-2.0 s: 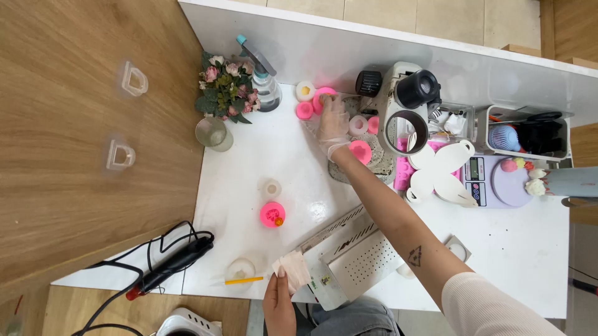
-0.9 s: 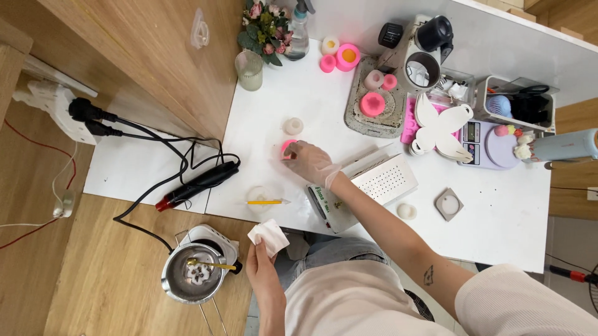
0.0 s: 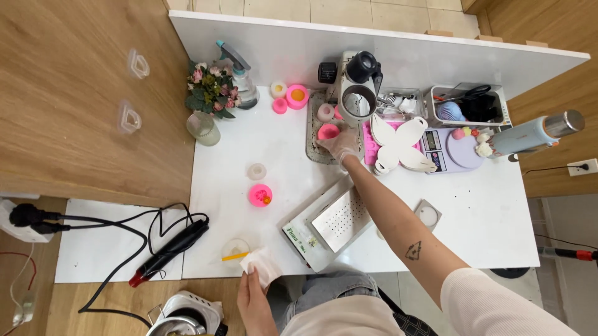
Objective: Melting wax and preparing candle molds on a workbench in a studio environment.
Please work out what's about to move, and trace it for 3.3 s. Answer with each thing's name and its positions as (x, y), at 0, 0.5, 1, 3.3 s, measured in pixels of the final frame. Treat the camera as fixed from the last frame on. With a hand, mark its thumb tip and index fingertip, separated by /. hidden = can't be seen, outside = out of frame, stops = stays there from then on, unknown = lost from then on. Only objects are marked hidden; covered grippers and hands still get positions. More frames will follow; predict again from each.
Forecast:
round coral-pink silicone mold: (328, 133) (319, 136) (291, 120) (290, 177)
left hand: (250, 269)/(256, 260) (257, 267)/(262, 258) (247, 280)/(250, 273) unknown
right hand: (316, 143)/(335, 124) (309, 143)/(328, 124) (285, 129)/(301, 103) (293, 270)/(285, 259)

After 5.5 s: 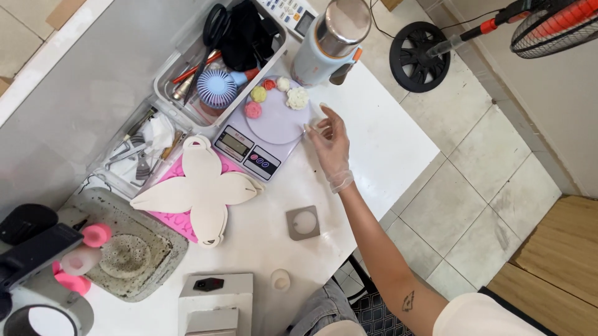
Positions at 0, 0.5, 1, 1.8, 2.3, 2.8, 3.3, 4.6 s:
white paper tissue: hidden hidden hidden outside outside outside (199, 309) outside
small white wax rosebud: (283, 84) (283, 84) (288, 84) (258, 272) (233, 278) (207, 262) (225, 247) (252, 289)
large white wax flower: (297, 98) (297, 98) (297, 98) (297, 98) (297, 98) (297, 98) (289, 93) (258, 139)
right hand: (306, 132)/(320, 107) (276, 100)/(286, 75) (276, 99)/(286, 85) outside outside (279, 225)/(280, 203) (297, 99)/(299, 89) (279, 221)/(273, 207)

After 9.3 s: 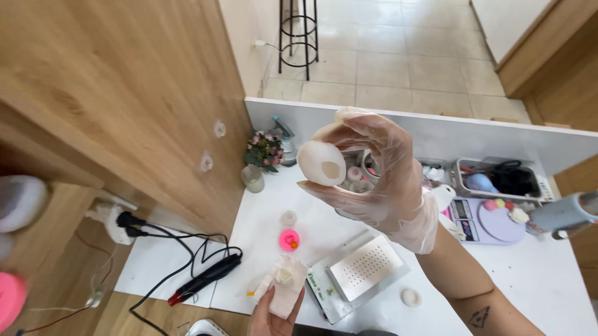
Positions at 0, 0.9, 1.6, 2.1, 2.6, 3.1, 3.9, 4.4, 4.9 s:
white paper tissue: hidden (295, 305) (281, 318) (276, 320) (275, 323) (276, 324) (287, 317) outside outside
small white wax rosebud: hidden (295, 293) (281, 309) (277, 309) (275, 311) (276, 312) (288, 306) (272, 327) outside
small translucent white silicone mold: (321, 163) (337, 207) (311, 221) (303, 223) stops
round translucent white silicone mold: (289, 218) (289, 218) (289, 218) (289, 218) (284, 217) (273, 184) (319, 196) (278, 214) (273, 226)
right hand: (305, 188)/(349, 118) (332, 213)/(336, 187) (313, 224)/(316, 217) (301, 229)/(301, 218) (288, 226)/(284, 205) (272, 197)/(266, 171) (317, 211)/(322, 174) (272, 224)/(265, 200) (275, 235)/(267, 221)

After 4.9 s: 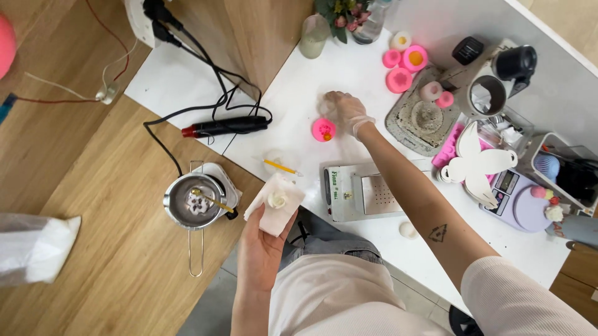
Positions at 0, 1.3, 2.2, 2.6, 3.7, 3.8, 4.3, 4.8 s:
white paper tissue: (276, 208) (305, 205) (308, 206) (303, 205) (284, 216) (282, 217) (190, 247) (215, 243)
small white wax rosebud: (278, 199) (319, 192) (345, 118) (388, 136) (324, 120) (323, 120) (333, 124) (333, 124)
left hand: (256, 207)/(272, 193) (295, 201)/(309, 197) (294, 204)/(304, 199) (290, 202)/(300, 198) (270, 217)/(280, 211) (268, 218)/(278, 213) (183, 257)/(193, 241) (202, 247)/(212, 244)
right hand: (327, 115)/(326, 96) (318, 204)/(314, 184) (343, 124)/(346, 113) (380, 141)/(383, 130) (323, 122)/(323, 113) (322, 123)/(322, 111) (245, 202)/(254, 182) (222, 205)/(222, 198)

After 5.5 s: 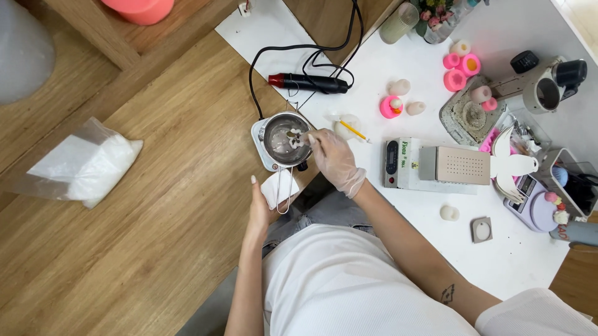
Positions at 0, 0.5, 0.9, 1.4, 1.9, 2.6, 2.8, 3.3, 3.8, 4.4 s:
white paper tissue: (279, 189) (298, 187) (299, 185) stops
gold stirring spoon: (306, 136) (315, 137) (313, 140) (326, 137) (317, 139) (316, 135) (317, 138) (325, 151) (320, 150) (324, 147)
steel melting pot with wire handle: (287, 139) (296, 138) (296, 137) (297, 138) stops
left hand: (258, 179)/(281, 182) (289, 189)/(295, 188) (291, 188)/(294, 186) (293, 188)/(294, 186) stops
right hand: (311, 140)/(309, 138) (333, 126)/(323, 132) (332, 130)/(323, 135) (339, 135)/(336, 136) (324, 135)/(322, 135) (321, 126)/(322, 131) (325, 128)/(325, 132) (330, 152)/(328, 153) (346, 133)/(335, 143) (336, 142)/(331, 145)

